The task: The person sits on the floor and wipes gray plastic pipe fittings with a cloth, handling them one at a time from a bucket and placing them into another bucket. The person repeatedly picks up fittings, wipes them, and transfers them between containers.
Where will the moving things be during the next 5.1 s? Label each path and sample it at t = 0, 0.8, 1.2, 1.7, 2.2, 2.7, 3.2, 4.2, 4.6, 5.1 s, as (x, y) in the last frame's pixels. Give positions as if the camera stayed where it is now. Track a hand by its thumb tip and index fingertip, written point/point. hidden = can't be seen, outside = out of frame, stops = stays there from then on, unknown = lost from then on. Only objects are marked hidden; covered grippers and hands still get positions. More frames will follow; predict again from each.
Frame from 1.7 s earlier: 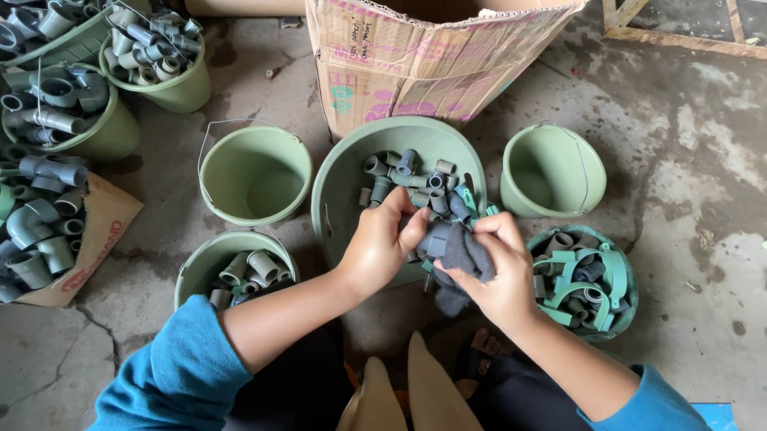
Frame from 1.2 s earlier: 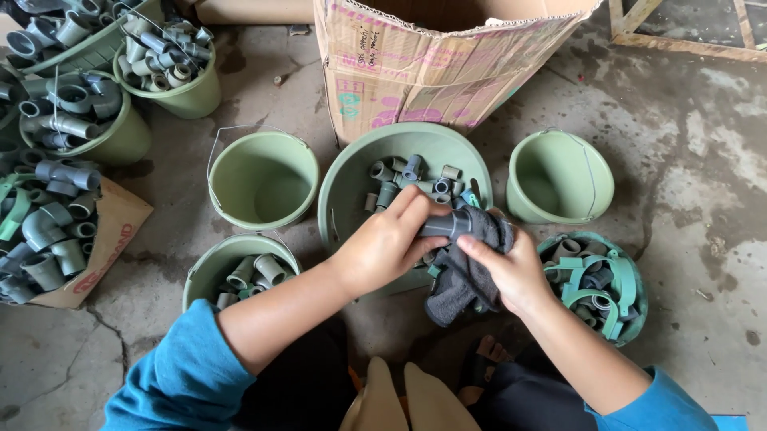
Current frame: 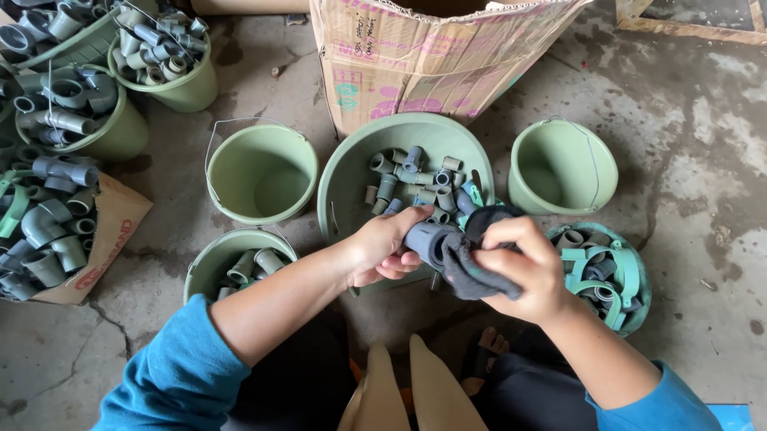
dark gray cloth with lime patch: (477, 261) (466, 264) (502, 333) (489, 226) (494, 222) (471, 270) (484, 264) (483, 232) (482, 247) (378, 230)
blue-gray pipe reducer fitting: (429, 242) (449, 247) (462, 279) (429, 226) (453, 265) (442, 221) (441, 258) (431, 230) (440, 257) (217, 252)
left hand: (432, 209)/(425, 245) (446, 237)/(439, 224) (452, 294)/(471, 265) (433, 246)/(440, 208) (454, 287)/(454, 244) (439, 239)/(443, 228) (451, 273)/(448, 255) (435, 250)/(431, 215) (448, 276)/(444, 242) (238, 267)/(213, 223)
right hand: (462, 262)/(473, 263) (449, 247)/(451, 228) (467, 275)/(459, 261) (502, 224)/(497, 214) (487, 208)/(493, 201) (455, 263)/(460, 242) (471, 262)/(475, 259) (505, 227)/(500, 197) (494, 207)/(493, 203) (397, 180)/(383, 177)

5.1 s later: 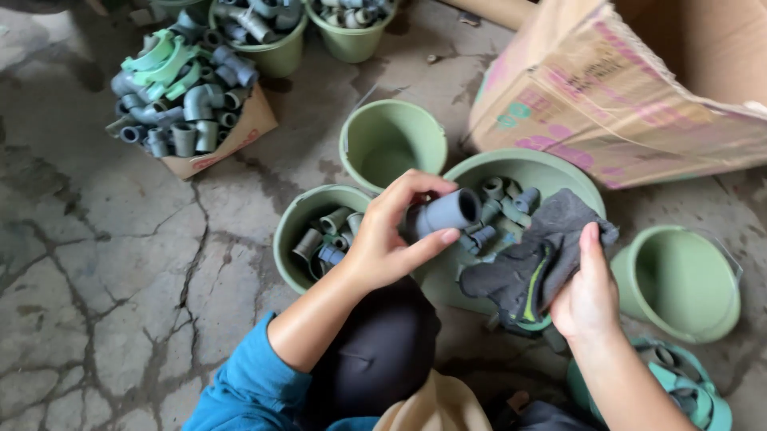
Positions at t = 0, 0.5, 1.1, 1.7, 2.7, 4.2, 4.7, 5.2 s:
dark gray cloth with lime patch: (537, 257) (359, 207) (369, 205) (511, 226) (622, 306) (624, 324) (637, 329) (639, 326)
blue-gray pipe reducer fitting: (443, 214) (312, 216) (327, 234) hidden hidden hidden hidden hidden
left hand: (458, 237)/(451, 187) (314, 226)/(306, 199) (335, 241)/(322, 227) (382, 226)/(380, 207) (631, 282)/(630, 277) (492, 266)/(488, 252) (504, 250)/(506, 236) (588, 317)/(604, 277)
right hand: (593, 224)/(567, 211) (363, 173)/(367, 178) (382, 169)/(386, 171) (501, 213)/(524, 189) (695, 302)/(654, 296) (669, 305)/(619, 291) (688, 305)/(634, 293) (699, 299)/(632, 280)

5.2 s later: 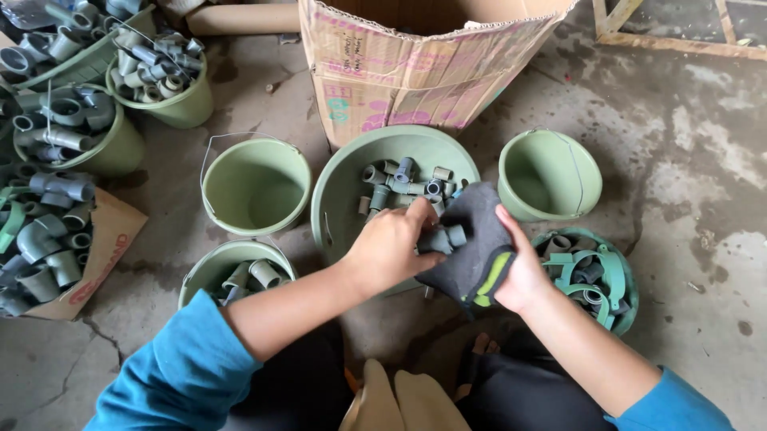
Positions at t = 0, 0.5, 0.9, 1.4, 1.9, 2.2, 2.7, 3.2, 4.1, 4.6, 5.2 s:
dark gray cloth with lime patch: (476, 245) (456, 259) (463, 234) (455, 262) (470, 268) (442, 250) (482, 294) (474, 205) (455, 241) (455, 232) (441, 256)
small gray threaded pipe adapter: (443, 239) (444, 251) (437, 248) (437, 249) (428, 229) (431, 228) (447, 259) (431, 220) (444, 234) (431, 239) (424, 225)
left hand: (436, 260)/(431, 221) (462, 282)/(435, 255) (445, 227)/(432, 259) (452, 271)/(431, 235) (407, 237)/(425, 208) (430, 247)/(436, 212) (439, 264)/(461, 246) (442, 241)/(427, 171) (442, 244)/(447, 225) (433, 206)/(436, 233) (429, 228)/(416, 216)
right hand: (497, 202)/(459, 210) (459, 213)/(455, 217) (446, 242)/(467, 221) (453, 207)/(449, 213) (465, 212)/(440, 230) (464, 199)/(455, 201) (470, 234)/(454, 246) (515, 181)/(461, 179) (465, 203)/(465, 196) (437, 238)/(466, 215) (443, 203)/(454, 206)

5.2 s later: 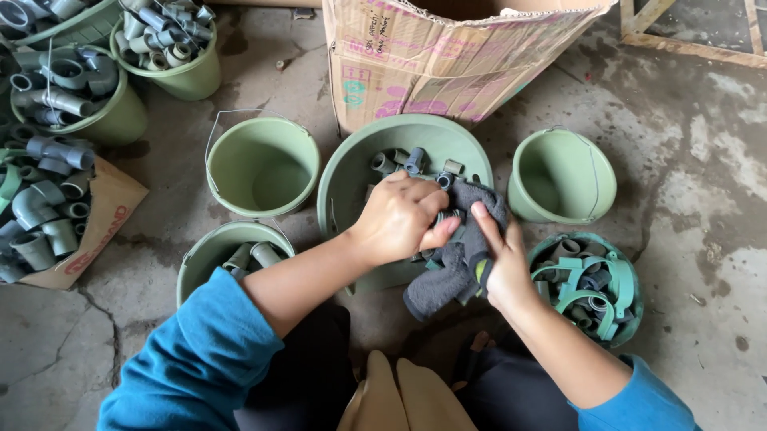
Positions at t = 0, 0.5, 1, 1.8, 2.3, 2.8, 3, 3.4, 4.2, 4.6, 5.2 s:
dark gray cloth with lime patch: (461, 254) (473, 300) (453, 262) (482, 262) (496, 235) (455, 285) (465, 258) (483, 247) (469, 261) (472, 261) (453, 224)
small gray threaded pipe adapter: (451, 221) (445, 242) (425, 210) (453, 215) (453, 221) (441, 217) (444, 215) (434, 216) (445, 239) (450, 230) (326, 260)
left hand: (457, 225)/(441, 211) (424, 226)/(437, 211) (411, 173)/(400, 207) (437, 203)/(435, 195) (433, 194)/(425, 246) (447, 239)/(449, 203) (451, 231)/(464, 200) (452, 238)/(454, 201) (448, 225)/(436, 234) (450, 224)/(438, 219) (440, 223)/(442, 226)
right hand: (470, 200)/(477, 203) (458, 250)/(455, 264) (437, 263)/(446, 250) (474, 226)/(484, 217) (479, 217)/(491, 212) (452, 236)/(454, 240) (444, 219)/(457, 212) (473, 243)/(470, 218) (459, 250)/(459, 234) (460, 240)/(465, 234) (451, 204)/(465, 186)

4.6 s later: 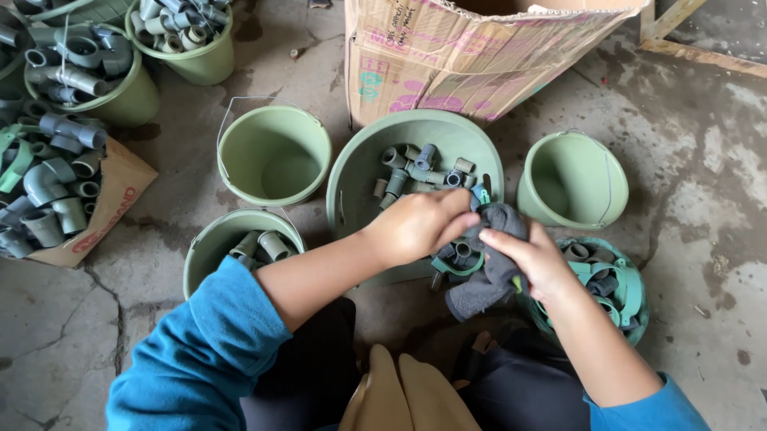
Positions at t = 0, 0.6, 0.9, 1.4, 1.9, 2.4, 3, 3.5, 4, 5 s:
dark gray cloth with lime patch: (491, 260) (478, 221) (475, 224) (290, 224) (257, 251) (316, 212) (513, 228) (521, 226) (512, 227) (473, 255)
small gray threaded pipe adapter: (472, 227) (344, 252) (285, 263) (197, 279) (264, 299) hidden hidden hidden hidden hidden
green-gray pipe socket fitting: (397, 182) (397, 182) (397, 182) (397, 182) (397, 182) (397, 182) (397, 182) (391, 179) (383, 182) (442, 245)
left hand: (474, 222)/(461, 216) (467, 220)/(466, 223) (438, 251)/(435, 235) (205, 270)/(204, 263) (282, 313)/(279, 302) (270, 279)/(268, 267) (395, 231)/(393, 226) (396, 186)/(389, 170) (389, 184)/(383, 174) (451, 262)/(449, 221)
right hand: (481, 239)/(485, 233) (478, 202)/(492, 184) (478, 159)/(458, 172) (272, 181)/(288, 180) (235, 213)/(252, 211) (313, 188)/(327, 181) (522, 219)/(533, 213) (540, 223)/(532, 216) (529, 226)/(524, 214) (489, 245)/(487, 206)

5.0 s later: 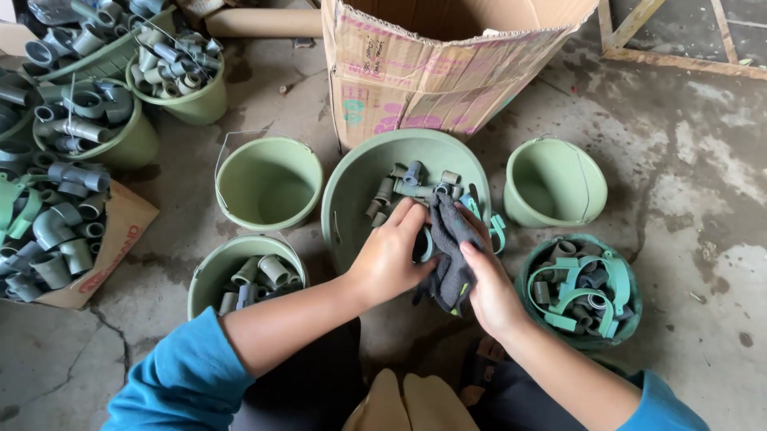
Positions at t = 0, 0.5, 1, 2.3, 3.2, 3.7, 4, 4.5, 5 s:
dark gray cloth with lime patch: (453, 254) (470, 249) (470, 219) (492, 229) (479, 251) (478, 240) (484, 296) (490, 286) (449, 229)
green-gray pipe socket fitting: (422, 245) (455, 239) (448, 225) (452, 219) (433, 203) (430, 246) (447, 227) (416, 215) (435, 229)
left hand: (434, 262)/(428, 224) (468, 258)/(464, 223) (444, 215)/(449, 224) (454, 245)/(456, 201) (401, 193)/(424, 182) (422, 213)/(427, 246) (438, 236)/(444, 207) (416, 221)/(427, 166) (441, 265)/(435, 186)
right hand: (466, 241)/(462, 208) (482, 212)/(468, 217) (458, 216)/(487, 182) (489, 213)/(491, 199) (485, 234)/(489, 212) (456, 236)/(467, 248) (469, 257)/(463, 227) (490, 271)/(475, 242) (425, 247)/(445, 202)

